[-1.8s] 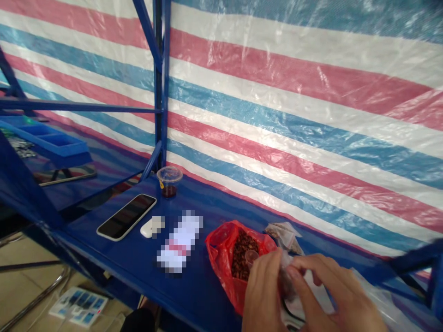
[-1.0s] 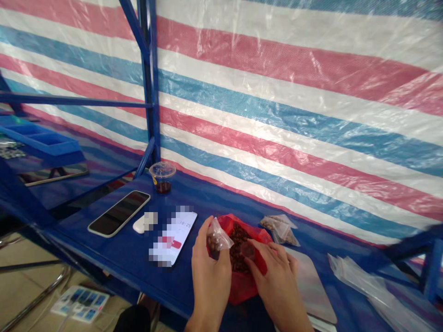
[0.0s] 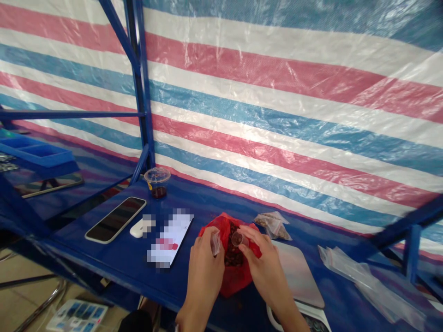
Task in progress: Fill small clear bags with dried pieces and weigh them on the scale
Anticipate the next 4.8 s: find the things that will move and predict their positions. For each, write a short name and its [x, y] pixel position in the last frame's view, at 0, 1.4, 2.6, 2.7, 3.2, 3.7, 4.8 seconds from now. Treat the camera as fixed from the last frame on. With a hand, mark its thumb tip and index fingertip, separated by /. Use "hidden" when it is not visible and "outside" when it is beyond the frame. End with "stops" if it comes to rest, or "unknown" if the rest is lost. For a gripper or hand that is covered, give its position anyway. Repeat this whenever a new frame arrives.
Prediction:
small clear bag of dried pieces: [216, 243] [218, 246] [230, 255] [230, 253] [228, 253] [222, 256] [220, 253]
small clear scoop cup: [237, 239] [242, 247] [241, 240] [243, 240] [252, 245] [246, 248] [240, 241]
left hand: [216, 242]/[220, 234] [224, 243]/[224, 238] [235, 265]/[237, 246] [234, 266]/[234, 242] [227, 248]/[229, 244] [223, 257]/[221, 252] [221, 251]/[222, 249]
right hand: [243, 243]/[237, 230] [249, 252]/[236, 244] [257, 249]/[240, 238] [254, 255]/[235, 242] [264, 249]/[248, 240] [255, 253]/[239, 244] [250, 249]/[240, 236]

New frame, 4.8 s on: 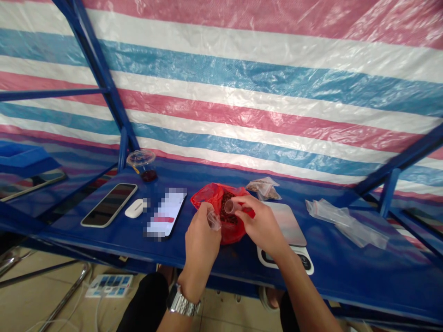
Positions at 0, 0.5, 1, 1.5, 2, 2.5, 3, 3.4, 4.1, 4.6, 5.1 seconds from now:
small clear bag of dried pieces: [213, 219] [217, 220] [218, 219] [213, 216] [247, 215] [278, 219] [279, 220] [279, 220] [276, 219] [249, 210] [232, 214]
small clear scoop cup: [230, 207] [225, 215] hidden hidden hidden hidden [231, 211] [231, 211] [231, 211] hidden hidden
left hand: [213, 218]/[214, 215] [213, 221]/[218, 212] [217, 219]/[218, 211] [213, 218]/[205, 200] [249, 225]/[246, 199] [244, 226]/[253, 219] [245, 228]/[255, 227] [240, 226]/[251, 226] [242, 227]/[252, 227] [246, 219]/[242, 202] [230, 210]/[232, 209]
right hand: [240, 212]/[229, 202] [231, 217]/[217, 212] [233, 214]/[215, 212] [215, 223]/[213, 215] [260, 201]/[253, 197] [294, 204]/[284, 200] [293, 196]/[281, 193] [291, 194]/[277, 193] [286, 202]/[282, 201] [260, 198]/[255, 202] [238, 199]/[231, 198]

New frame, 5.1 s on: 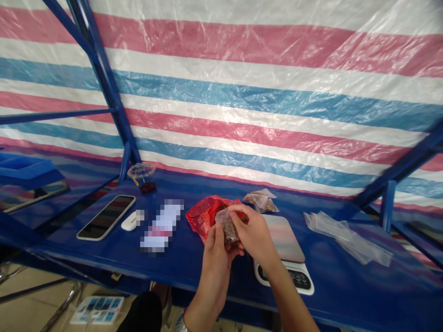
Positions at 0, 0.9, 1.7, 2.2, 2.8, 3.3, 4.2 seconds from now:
left hand: [225, 222]/[229, 222] [227, 222]/[239, 226] unknown
right hand: [233, 211]/[227, 210] [236, 214]/[228, 211] [236, 209]/[229, 206] [235, 212]/[228, 207] [240, 209]/[234, 205] [244, 210]/[241, 206] [238, 220]/[240, 217]

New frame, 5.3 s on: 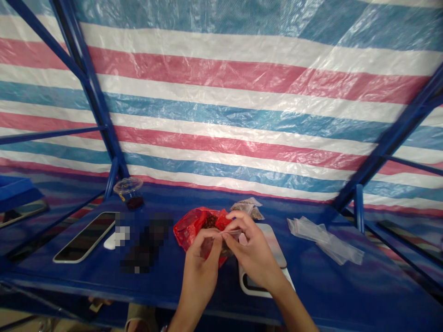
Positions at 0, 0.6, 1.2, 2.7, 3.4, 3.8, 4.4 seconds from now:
small clear bag of dried pieces: [226, 243] [256, 242] [256, 242] [232, 240] [228, 244] [217, 240] [224, 229]
left hand: [223, 236]/[223, 237] [210, 232]/[210, 228] [219, 233]/[221, 235] [235, 237]/[233, 249] [227, 242]/[227, 255] [205, 225]/[203, 244] [208, 236]/[210, 237]
right hand: [225, 230]/[226, 219] [284, 218]/[281, 210] [280, 223]/[275, 217] [231, 252]/[236, 238] [230, 235]/[237, 232] [213, 246]/[214, 225] [222, 225]/[222, 222]

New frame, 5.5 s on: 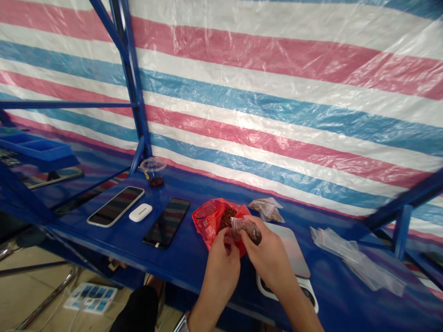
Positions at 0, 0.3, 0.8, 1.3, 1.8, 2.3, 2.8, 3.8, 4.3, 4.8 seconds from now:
small clear bag of dried pieces: [246, 230] [246, 227] [248, 227] [250, 224] [239, 229] [275, 243] [277, 248] [277, 247] [263, 238] [253, 241]
left hand: [239, 244]/[238, 230] [237, 244]/[237, 230] [234, 243]/[235, 234] [236, 229]/[240, 222] [227, 221]/[233, 221] [237, 226]/[237, 214] [238, 227]/[243, 229] [249, 235]/[253, 237] [253, 236]/[249, 225] [249, 234]/[251, 231]
right hand: [243, 231]/[240, 219] [243, 229]/[242, 216] [244, 224]/[244, 219] [247, 225]/[243, 217] [246, 227]/[239, 216] [281, 224]/[280, 232] [296, 229]/[291, 229] [287, 230]/[284, 234] [277, 226]/[266, 233] [259, 227]/[254, 231]

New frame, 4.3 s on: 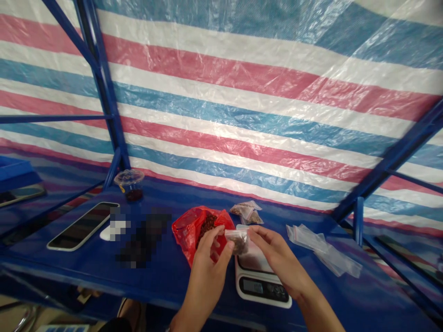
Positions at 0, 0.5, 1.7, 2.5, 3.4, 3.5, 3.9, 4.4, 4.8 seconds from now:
small clear bag of dried pieces: [237, 242] [228, 245] [227, 247] [256, 216] stops
empty small clear bag: hidden hidden hidden [281, 236] [286, 231] [286, 232] [265, 238] [200, 257] [176, 240]
left hand: [228, 240]/[227, 231] [224, 240]/[228, 236] [217, 238]/[220, 237] [187, 228]/[194, 231] [194, 229]/[199, 233] [194, 229]/[199, 233] [212, 241]/[215, 236] [234, 260]/[226, 231] [200, 235]/[203, 225]
right hand: [248, 228]/[241, 236] [233, 231]/[231, 235] [229, 230]/[230, 236] unknown

